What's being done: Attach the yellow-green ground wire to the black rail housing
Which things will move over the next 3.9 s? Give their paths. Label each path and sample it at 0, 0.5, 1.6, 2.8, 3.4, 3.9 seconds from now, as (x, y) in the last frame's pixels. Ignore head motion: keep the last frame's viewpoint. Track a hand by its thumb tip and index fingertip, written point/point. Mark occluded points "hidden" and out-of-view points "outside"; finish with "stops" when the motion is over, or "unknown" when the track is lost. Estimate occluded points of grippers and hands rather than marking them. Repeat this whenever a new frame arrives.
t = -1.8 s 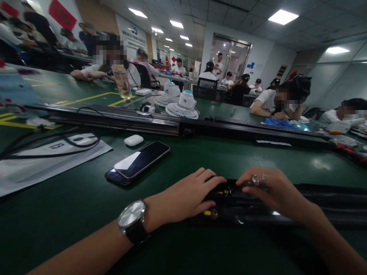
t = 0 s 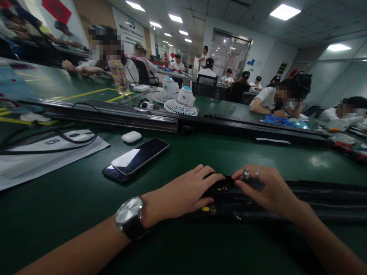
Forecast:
left hand: (212, 201)/(225, 181) (212, 201)/(225, 182) (213, 201)/(225, 182) (212, 202)/(225, 183) (213, 202)/(226, 172) (212, 202)/(227, 179)
right hand: (239, 183)/(233, 182) (244, 180)/(238, 180) (245, 180)/(238, 179) (242, 185)/(235, 184) (239, 177)/(239, 178) (238, 177)/(239, 176)

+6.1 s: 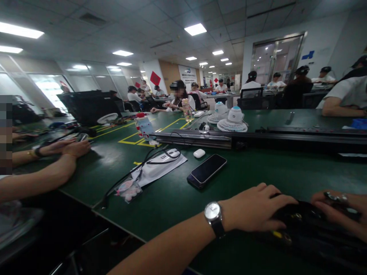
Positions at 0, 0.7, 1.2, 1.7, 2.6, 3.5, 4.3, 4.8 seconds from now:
small silver screwdriver: hidden (324, 196) (335, 187) (332, 189) (332, 190) (333, 190) (335, 191) (333, 196)
left hand: (290, 229)/(300, 203) (283, 224)/(298, 199) (283, 215)/(299, 195) (284, 215)/(300, 196) (288, 230)/(304, 196) (297, 234)/(304, 196) (296, 235)/(306, 195) (290, 230)/(307, 195)

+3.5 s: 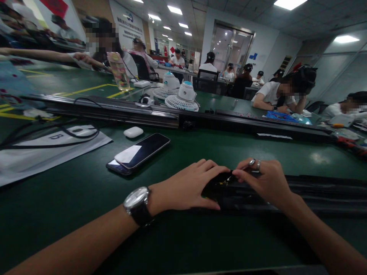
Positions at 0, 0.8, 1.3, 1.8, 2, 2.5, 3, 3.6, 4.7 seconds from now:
left hand: (220, 209)/(230, 174) (220, 210)/(231, 173) (216, 207)/(232, 173) (219, 207)/(233, 173) (215, 203)/(232, 171) (219, 207)/(233, 172) (219, 208)/(232, 169) (221, 210)/(231, 173) (215, 204)/(223, 205)

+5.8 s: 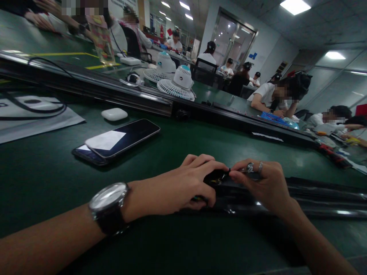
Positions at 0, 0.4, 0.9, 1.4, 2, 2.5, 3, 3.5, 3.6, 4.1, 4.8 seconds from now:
left hand: (207, 205)/(210, 207) (209, 207)/(210, 197) (206, 202)/(207, 203) (210, 201)/(209, 200) (210, 203)/(211, 197) (209, 201)/(206, 199) (212, 203)/(208, 199) (211, 204)/(212, 199) (213, 202)/(209, 200) (209, 204)/(214, 199) (213, 202)/(209, 199)

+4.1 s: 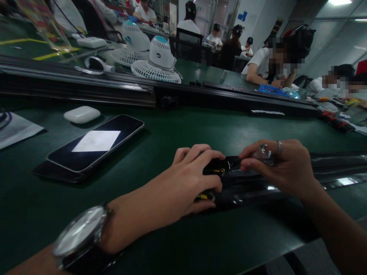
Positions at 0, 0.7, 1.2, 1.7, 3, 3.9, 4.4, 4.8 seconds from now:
small silver screwdriver: (259, 155) (252, 158) (256, 157) (254, 161) (250, 157) (261, 151) (252, 156) (263, 158)
left hand: (212, 201)/(218, 195) (217, 198)/(213, 195) (218, 200)/(214, 194) (215, 196)/(213, 201) (218, 197)/(212, 189) (216, 199)/(212, 197) (218, 200)/(211, 195) (218, 198)/(212, 198)
right hand: (240, 162)/(243, 163) (236, 163)/(238, 165) (237, 163)/(240, 164) (236, 168)/(238, 168) (234, 168)/(237, 167) (242, 160)/(248, 160) (235, 165)/(239, 163) (243, 171)/(242, 168)

